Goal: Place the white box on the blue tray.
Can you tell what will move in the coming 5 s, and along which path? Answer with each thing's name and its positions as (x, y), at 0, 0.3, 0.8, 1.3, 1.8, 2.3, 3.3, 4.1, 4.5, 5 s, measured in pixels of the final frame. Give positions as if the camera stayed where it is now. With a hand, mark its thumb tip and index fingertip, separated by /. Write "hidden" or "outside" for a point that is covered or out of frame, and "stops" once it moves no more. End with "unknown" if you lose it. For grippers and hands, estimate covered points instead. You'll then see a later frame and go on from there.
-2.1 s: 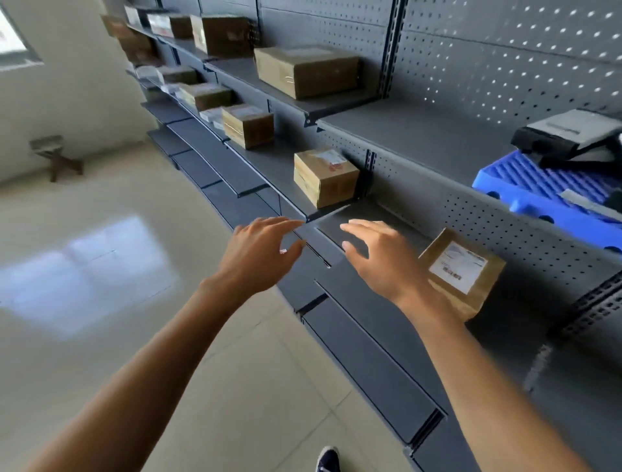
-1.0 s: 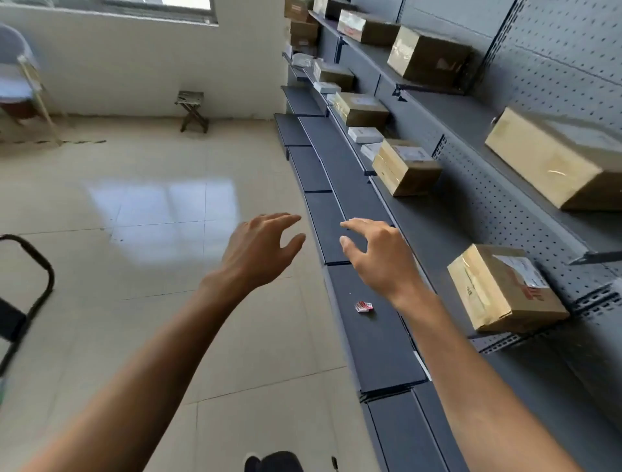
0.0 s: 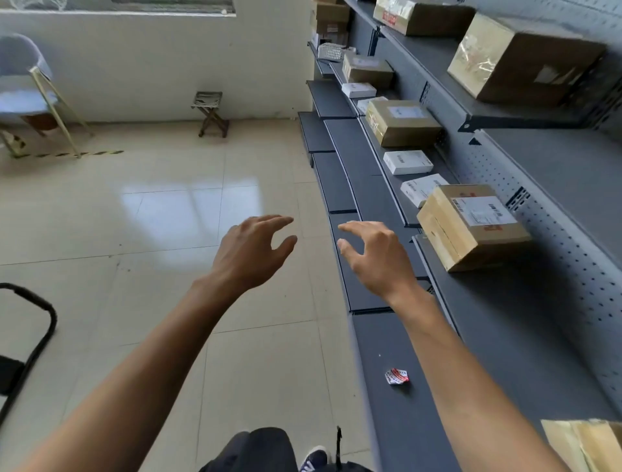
small white box with barcode label: (407, 162) (407, 162) (407, 162) (407, 162) (407, 162) (410, 159) (384, 164) (364, 201) (369, 253) (416, 313)
small white box with barcode label: (424, 190) (424, 190) (424, 190) (424, 190) (424, 190) (429, 186) (398, 200) (347, 269) (325, 336) (352, 395)
left hand: (294, 234)/(292, 215) (290, 195)/(289, 183) (320, 155)/(323, 149) (367, 155)/(371, 148) (386, 161)/(394, 150) (402, 168)/(412, 159) (367, 171)/(379, 166) (334, 202)/(355, 204) (337, 245)/(360, 254) (380, 295)/(403, 313)
right hand: (343, 240)/(342, 227) (337, 203)/(336, 194) (354, 173)/(356, 168) (393, 171)/(398, 167) (401, 179)/(413, 174) (399, 183)/(424, 178) (371, 195)/(389, 194) (315, 241)/(336, 254) (301, 291)/(316, 314) (332, 335)/(344, 361)

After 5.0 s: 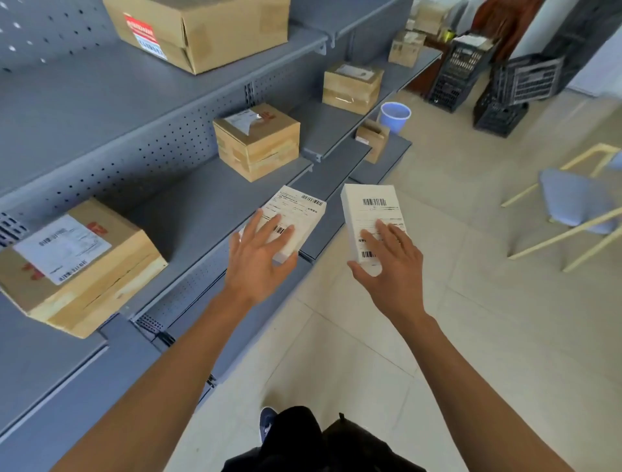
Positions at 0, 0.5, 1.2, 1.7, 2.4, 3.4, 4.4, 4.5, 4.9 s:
small white box with barcode label: (288, 221) (372, 185) (511, 110) (513, 92) (499, 55) (504, 20) outside outside outside
small white box with barcode label: (373, 223) (451, 206) (581, 148) (570, 121) (551, 74) (545, 29) outside outside outside
left hand: (292, 255)/(288, 235) (370, 215)/(365, 200) (497, 138)/(495, 124) (502, 118)/(500, 107) (493, 77)/(489, 69) (501, 40)/(496, 33) outside outside outside
right hand: (353, 263)/(366, 235) (422, 236)/(440, 216) (545, 173)/(567, 154) (543, 143)/(561, 126) (532, 91)/(544, 79) (536, 44)/(539, 36) (535, 2)/outside outside outside

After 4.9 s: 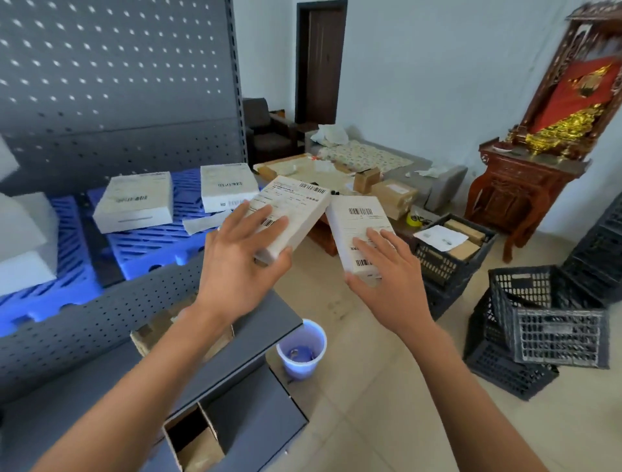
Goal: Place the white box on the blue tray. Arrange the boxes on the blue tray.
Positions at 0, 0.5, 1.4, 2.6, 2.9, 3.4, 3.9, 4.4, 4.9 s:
small white box with barcode label: (284, 216) (216, 173) (144, 180) (134, 192) (134, 192) hidden hidden hidden hidden
small white box with barcode label: (362, 234) (293, 173) (217, 169) (221, 175) (221, 175) hidden hidden hidden hidden
left hand: (286, 249)/(282, 221) (224, 202)/(215, 181) (178, 183)/(139, 176) (131, 313)/(93, 299) outside unknown
right hand: (348, 273)/(357, 240) (288, 207)/(291, 180) (231, 191)/(217, 173) (177, 264)/(154, 245) outside unknown

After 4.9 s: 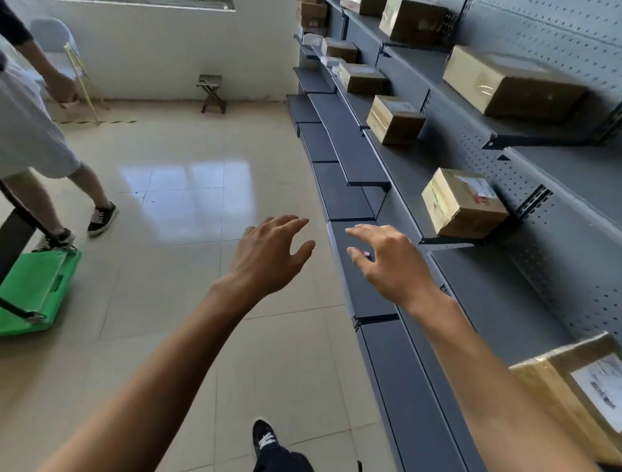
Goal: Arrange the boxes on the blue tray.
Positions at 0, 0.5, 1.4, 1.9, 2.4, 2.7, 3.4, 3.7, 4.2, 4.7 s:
left hand: (311, 239)/(305, 215) (263, 165)/(260, 152) (266, 107)/(261, 102) (251, 75)/(248, 72) (267, 60)/(264, 59) (277, 50)/(275, 49) (279, 42)/(279, 42) (287, 40)/(287, 40) (309, 38)/(310, 38) (322, 47)/(324, 48)
right hand: (351, 251)/(348, 231) (301, 170)/(300, 155) (285, 110)/(283, 106) (270, 77)/(270, 75) (287, 67)/(287, 66) (294, 57)/(294, 57) (296, 51)/(297, 52) (301, 47)/(303, 48) (322, 44)/(324, 45) (333, 53)/(336, 55)

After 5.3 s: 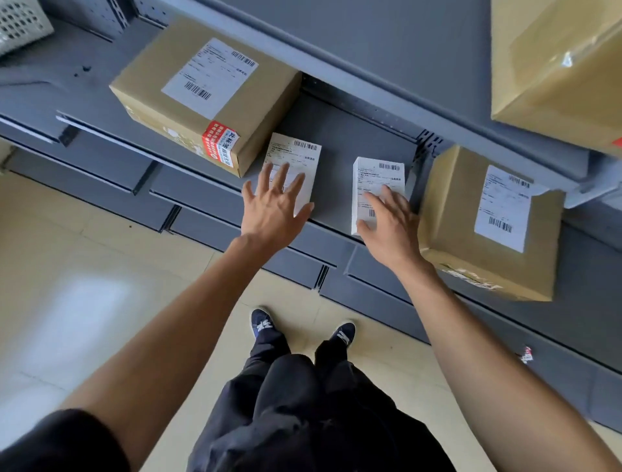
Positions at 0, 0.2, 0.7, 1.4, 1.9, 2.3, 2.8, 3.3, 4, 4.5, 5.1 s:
small white box with barcode label: (289, 171) (289, 174) (290, 182) (284, 206) (342, 299) (522, 465) outside outside outside outside outside
small white box with barcode label: (378, 196) (378, 196) (372, 213) (371, 240) (459, 365) outside outside outside outside outside outside
left hand: (312, 203)/(300, 173) (312, 211)/(300, 187) (304, 226)/(299, 196) (292, 250)/(293, 226) (340, 366)/(352, 338) outside outside outside outside outside outside
right hand: (362, 223)/(366, 198) (357, 225)/(367, 200) (342, 245)/(361, 215) (349, 275)/(362, 247) (420, 404)/(444, 376) outside outside outside outside outside outside

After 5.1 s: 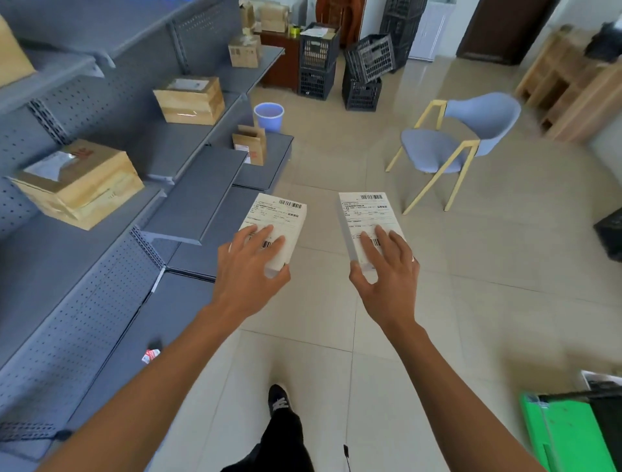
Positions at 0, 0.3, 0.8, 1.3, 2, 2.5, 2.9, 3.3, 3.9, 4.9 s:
small white box with barcode label: (271, 231) (287, 182) (322, 136) (356, 93) (345, 54) (327, 44) (328, 26) outside outside outside
small white box with barcode label: (370, 230) (368, 180) (388, 141) (412, 94) (394, 54) (368, 45) (363, 30) (348, 5) outside outside
left hand: (283, 269)/(279, 246) (297, 214)/(292, 196) (330, 160)/(325, 149) (365, 112)/(358, 103) (352, 67)/(347, 64) (334, 56)/(330, 54) (335, 37)/(330, 36) (323, 10)/(318, 7) outside outside
right hand: (356, 263)/(365, 238) (355, 209)/(364, 188) (375, 163)/(383, 149) (401, 113)/(406, 102) (384, 69)/(390, 61) (359, 60)/(364, 52) (356, 42)/(359, 37) (344, 17)/(346, 11) outside outside

